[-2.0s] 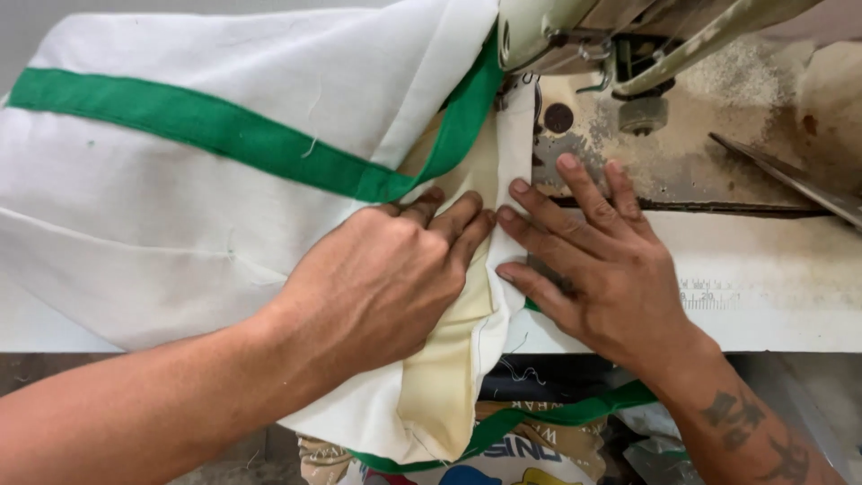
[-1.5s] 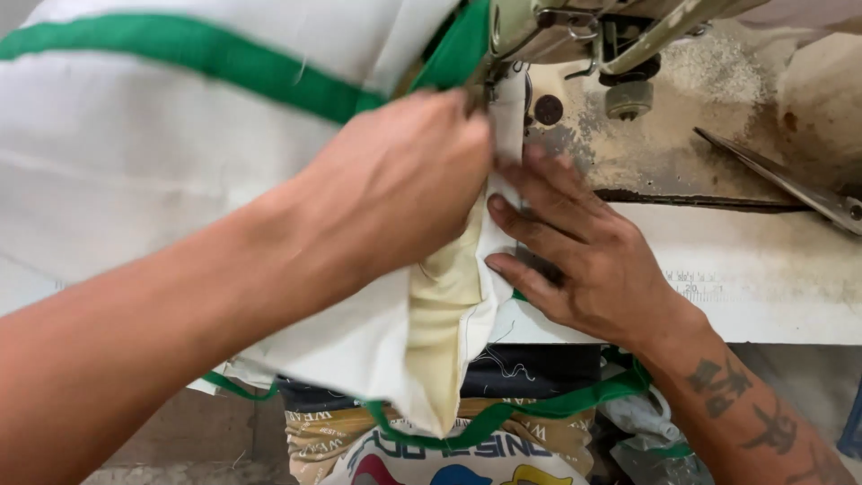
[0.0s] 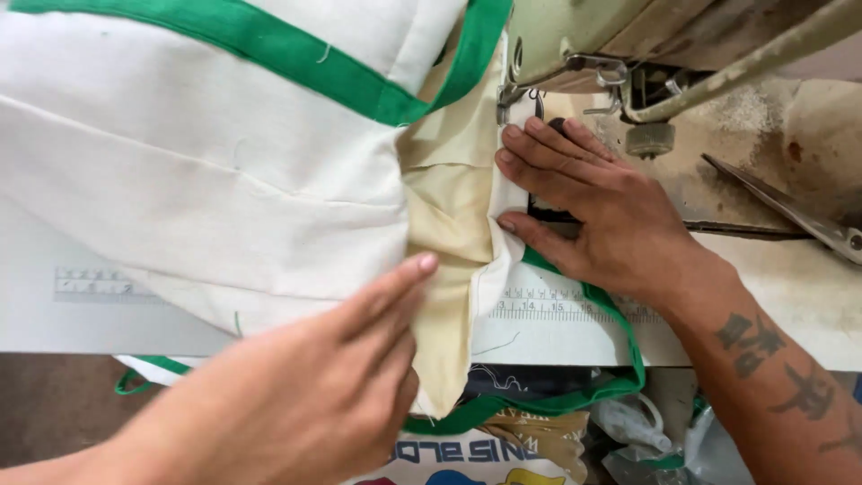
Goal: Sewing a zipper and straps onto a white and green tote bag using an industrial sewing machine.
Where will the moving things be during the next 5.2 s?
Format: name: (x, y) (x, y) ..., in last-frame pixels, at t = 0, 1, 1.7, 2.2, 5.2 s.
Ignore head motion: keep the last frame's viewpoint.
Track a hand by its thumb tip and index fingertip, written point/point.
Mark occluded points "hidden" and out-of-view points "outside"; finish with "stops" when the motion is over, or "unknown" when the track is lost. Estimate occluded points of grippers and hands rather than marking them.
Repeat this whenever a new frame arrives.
white tote bag with green straps: (290, 162) (306, 245) (292, 232) (290, 222) (336, 331)
left hand: (370, 418)/(399, 350) (462, 268)/(525, 187) (483, 227)/(502, 187) (455, 235)/(519, 191) outside
right hand: (506, 220)/(497, 154) (517, 275)/(539, 262) (515, 282)/(529, 294) (506, 277)/(521, 281) (525, 440)/(479, 442)

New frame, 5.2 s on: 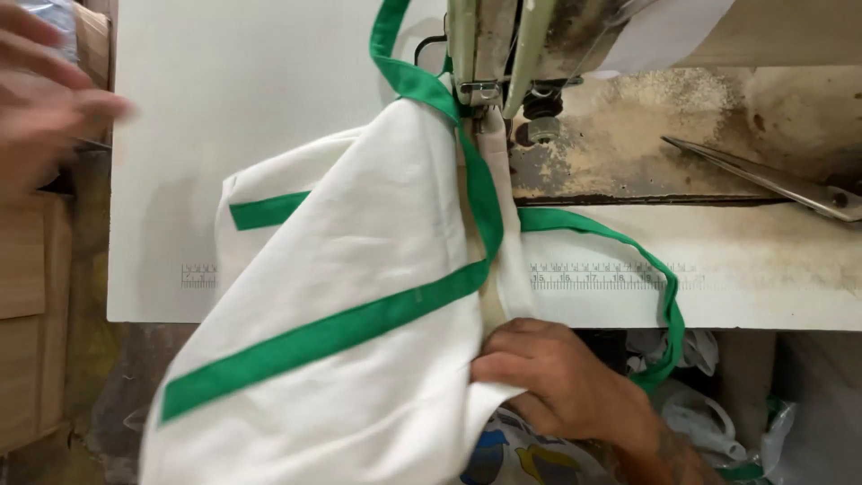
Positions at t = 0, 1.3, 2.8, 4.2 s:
white tote bag with green straps: (357, 290) (356, 266) (347, 253) (347, 241)
left hand: (139, 94)/(62, 32) (456, 186)/(473, 167) (447, 187)/(480, 153) (455, 263)/(483, 209)
right hand: (506, 374)/(470, 377) (513, 297)/(530, 291) (493, 210)/(483, 154) (517, 266)/(544, 236)

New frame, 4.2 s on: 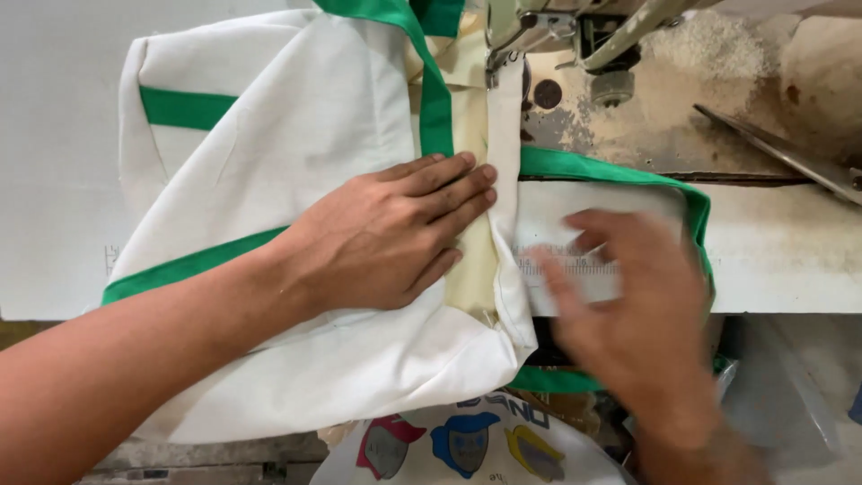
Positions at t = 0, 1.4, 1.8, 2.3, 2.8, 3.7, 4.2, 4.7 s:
white tote bag with green straps: (330, 229) (341, 233) (333, 221) (330, 208) (320, 189) (342, 245) (343, 244) (332, 243)
left hand: (463, 255)/(496, 190) (459, 245)/(495, 171) (451, 230)/(493, 158) (272, 153)/(334, 158) (363, 21)/outside (396, 92)/(379, 105) (386, 120)/(376, 117) (472, 197)/(482, 203)
right hand: (536, 258)/(567, 224) (504, 231)/(502, 164) (505, 221)/(504, 151) (507, 214)/(509, 134) (385, 203)/(369, 145) (493, 162)/(505, 138) (506, 203)/(532, 158) (539, 196)/(547, 148)

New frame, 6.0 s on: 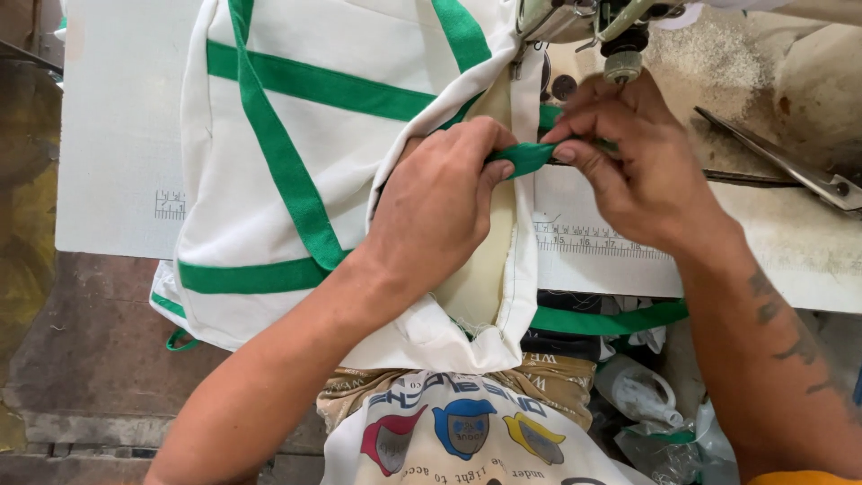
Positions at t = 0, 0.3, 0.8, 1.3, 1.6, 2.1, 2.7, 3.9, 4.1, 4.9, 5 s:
white tote bag with green straps: (357, 189) (354, 185) (356, 182) (362, 177) (363, 165) (361, 168) (370, 169) (382, 175) (376, 176) (367, 177) (366, 181)
left hand: (504, 161)/(508, 150) (480, 165)/(511, 136) (492, 190)/(493, 170) (457, 196)/(452, 183) (479, 174)/(480, 182) (459, 167)/(506, 127) (466, 163)/(485, 129) (510, 180)/(516, 133) (495, 166)/(514, 137) (500, 173)/(502, 163) (493, 177)/(498, 171)
right hand: (560, 145)/(550, 133) (548, 123)/(549, 140) (513, 94)/(543, 87) (520, 92)/(530, 97) (523, 88)/(535, 104) (513, 80)/(535, 106) (511, 88)/(535, 100) (536, 205)/(551, 230) (526, 214)/(544, 232) (531, 215)/(548, 237) (525, 220)/(546, 239)

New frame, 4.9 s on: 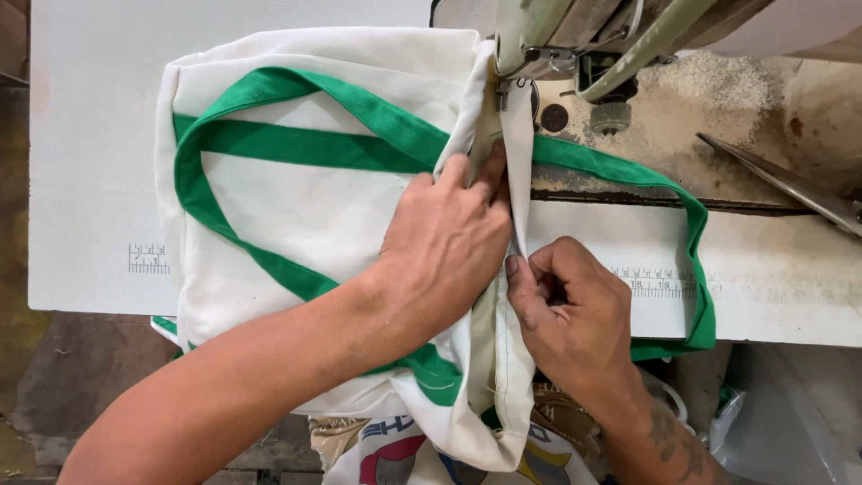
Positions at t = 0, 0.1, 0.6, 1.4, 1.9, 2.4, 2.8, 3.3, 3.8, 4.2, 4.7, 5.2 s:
left hand: (487, 216)/(489, 204) (479, 220)/(485, 211) (476, 218)/(491, 183) (471, 226)/(474, 213) (476, 230)/(490, 184) (461, 229)/(493, 178) (462, 223)/(491, 167) (471, 222)/(495, 164) (485, 229)/(496, 167) (465, 225)/(497, 155) (488, 241)/(498, 181) (493, 195)/(477, 160)
right hand: (519, 266)/(537, 290) (512, 270)/(535, 292) (504, 294)/(528, 308) (506, 294)/(525, 306) (494, 293)/(511, 295) (504, 296)/(524, 309) (510, 297)/(527, 312) (491, 295)/(509, 301) (506, 297)/(522, 311) (504, 298)/(516, 304) (483, 311)/(505, 307) (506, 221)/(506, 159)

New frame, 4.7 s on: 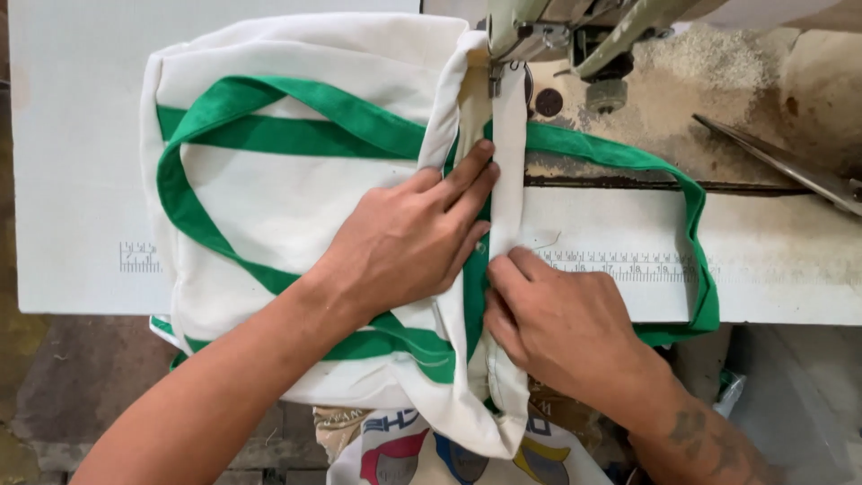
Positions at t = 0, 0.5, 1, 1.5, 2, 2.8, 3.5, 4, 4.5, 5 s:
white tote bag with green straps: (337, 216) (338, 215) (335, 211) (337, 215) (355, 220) (345, 224) stops
left hand: (488, 230)/(497, 168) (492, 183)/(475, 148) (480, 198)/(490, 133) (476, 188)/(479, 146) (429, 154)/(438, 119) (479, 139)/(475, 142) (484, 140)/(470, 126) (474, 167)/(463, 150) (475, 162)/(468, 148) (476, 168)/(465, 126)
right hand: (485, 301)/(507, 296) (505, 210)/(503, 146) (502, 215)/(503, 156) (497, 223)/(499, 147) (495, 224)/(494, 156) (498, 224)/(496, 151) (547, 188)/(557, 167) (519, 146)/(503, 99) (515, 126)/(510, 126) (510, 126)/(529, 128)

